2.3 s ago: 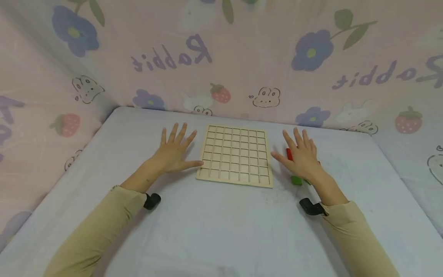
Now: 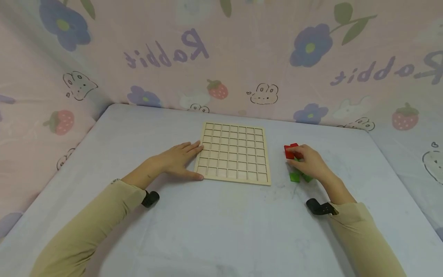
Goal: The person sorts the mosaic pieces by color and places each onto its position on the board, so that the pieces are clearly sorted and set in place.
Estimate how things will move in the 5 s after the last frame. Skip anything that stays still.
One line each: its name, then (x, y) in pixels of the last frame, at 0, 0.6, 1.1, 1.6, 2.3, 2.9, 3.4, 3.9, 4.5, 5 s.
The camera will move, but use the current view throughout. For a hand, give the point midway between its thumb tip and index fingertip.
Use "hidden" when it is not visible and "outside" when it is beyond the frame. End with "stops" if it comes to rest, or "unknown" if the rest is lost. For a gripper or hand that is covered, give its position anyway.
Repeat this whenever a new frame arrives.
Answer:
red square mosaic tile: (289, 155) (288, 156) (286, 156) (283, 156) (280, 152) (274, 146) (268, 143) (261, 139) (253, 135) (245, 133)
right hand: (291, 157) (291, 157) (289, 158) (287, 157) (283, 152) (276, 147) (270, 143) (263, 139) (254, 135) (247, 134)

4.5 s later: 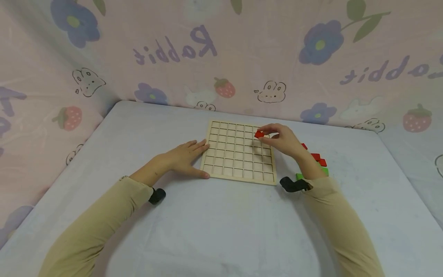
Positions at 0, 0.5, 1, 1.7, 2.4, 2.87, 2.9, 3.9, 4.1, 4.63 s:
red square mosaic tile: (260, 134) (252, 132) (248, 131) (240, 132) (230, 133) (224, 134) (224, 134) (217, 136) (215, 136) (213, 136)
right hand: (261, 135) (254, 133) (249, 132) (241, 131) (231, 134) (226, 134) (225, 134) (218, 136) (217, 136) (215, 137)

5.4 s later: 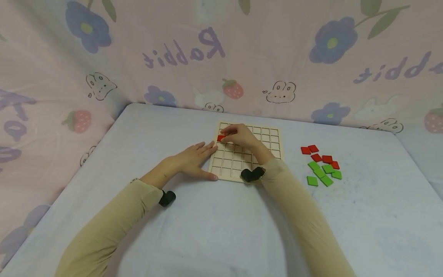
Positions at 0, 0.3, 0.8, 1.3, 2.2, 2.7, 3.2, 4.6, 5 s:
right hand: (223, 136) (224, 135) (229, 135) (236, 135) (247, 137) (252, 138) (257, 139) (271, 142) (275, 142)

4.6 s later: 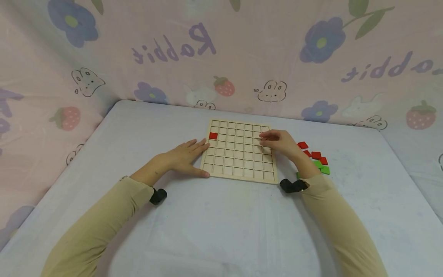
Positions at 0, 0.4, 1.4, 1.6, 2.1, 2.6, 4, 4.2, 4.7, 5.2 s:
right hand: (262, 139) (267, 139) (280, 143) (281, 144) (285, 145) (290, 145) (295, 147) stops

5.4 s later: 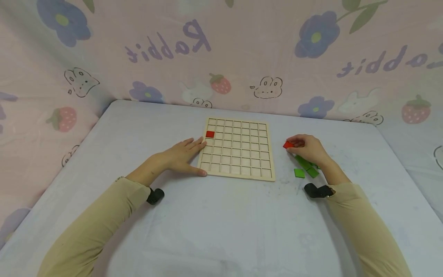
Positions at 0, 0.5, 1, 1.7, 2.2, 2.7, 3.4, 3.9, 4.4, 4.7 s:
red square mosaic tile: (289, 145) (289, 142) (287, 140) (282, 138) (277, 136) (271, 134) (263, 133) (258, 132) (253, 132) (249, 132)
right hand: (291, 145) (290, 143) (289, 140) (284, 137) (279, 136) (272, 134) (264, 132) (260, 133) (254, 133) (251, 132)

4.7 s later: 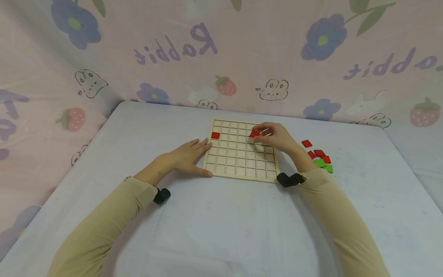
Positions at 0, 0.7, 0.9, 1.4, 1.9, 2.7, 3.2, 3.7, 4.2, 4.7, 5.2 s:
red square mosaic tile: (255, 134) (245, 135) (243, 136) (238, 137) (234, 137) (230, 137) (228, 137) (227, 136) stops
right hand: (256, 134) (246, 135) (244, 136) (239, 137) (235, 137) (231, 137) (228, 137) stops

